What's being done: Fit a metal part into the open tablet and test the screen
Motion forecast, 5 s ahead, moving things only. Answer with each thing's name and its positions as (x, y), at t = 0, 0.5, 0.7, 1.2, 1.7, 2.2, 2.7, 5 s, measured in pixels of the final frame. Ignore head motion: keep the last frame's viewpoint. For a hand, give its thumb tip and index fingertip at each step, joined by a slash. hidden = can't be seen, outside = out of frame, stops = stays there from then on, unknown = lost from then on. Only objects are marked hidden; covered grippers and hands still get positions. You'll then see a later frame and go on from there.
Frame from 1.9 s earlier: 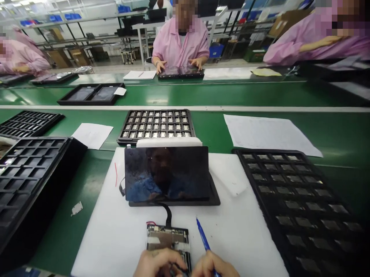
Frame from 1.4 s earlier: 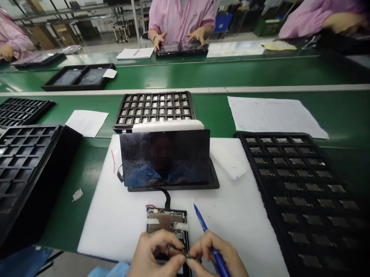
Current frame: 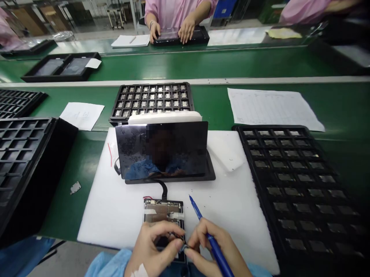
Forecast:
blue pen: (210, 239) (214, 239) (214, 239) (214, 239) (211, 240) (211, 242) (212, 242) (225, 228)
small metal part: (181, 244) (184, 247) (182, 247) (182, 245) (182, 245) (182, 247) (184, 247) (194, 221)
left hand: (183, 238)/(184, 236) (179, 245)/(187, 248) (184, 245)/(185, 242) (186, 239)/(185, 236) (185, 242)/(186, 238) (188, 243)/(186, 239) (182, 245)/(187, 240) (173, 238)/(176, 225)
right hand: (191, 251)/(205, 250) (193, 256)/(209, 254) (193, 255)/(209, 254) (191, 255)/(205, 251) (188, 258)/(204, 248) (188, 260)/(205, 249) (188, 258)/(205, 248) (196, 223)/(211, 240)

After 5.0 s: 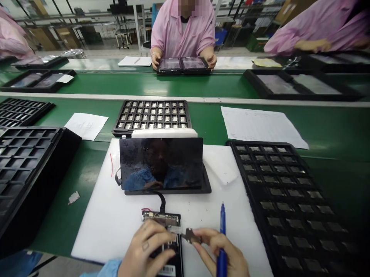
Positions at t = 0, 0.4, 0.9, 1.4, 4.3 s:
blue pen: (222, 243) (211, 237) (209, 236) (208, 233) (222, 173)
small metal part: (191, 235) (186, 224) (187, 223) (186, 223) hidden
left hand: (171, 252)/(175, 239) (168, 232)/(176, 224) (167, 230)/(176, 223) (170, 232)/(179, 223) (102, 146)/(111, 140)
right hand: (194, 238)/(209, 256) (193, 228)/(202, 242) (192, 227)/(198, 240) (191, 227)/(195, 239) (204, 167)/(219, 151)

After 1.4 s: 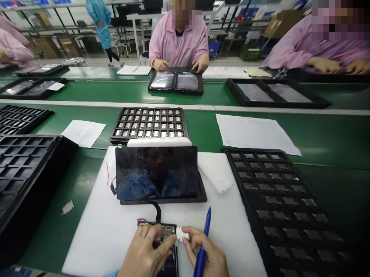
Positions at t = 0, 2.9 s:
blue pen: (203, 245) (215, 182)
left hand: (166, 243)/(175, 234) (98, 155)/(107, 148)
right hand: (187, 238)/(191, 251) (199, 176)/(212, 161)

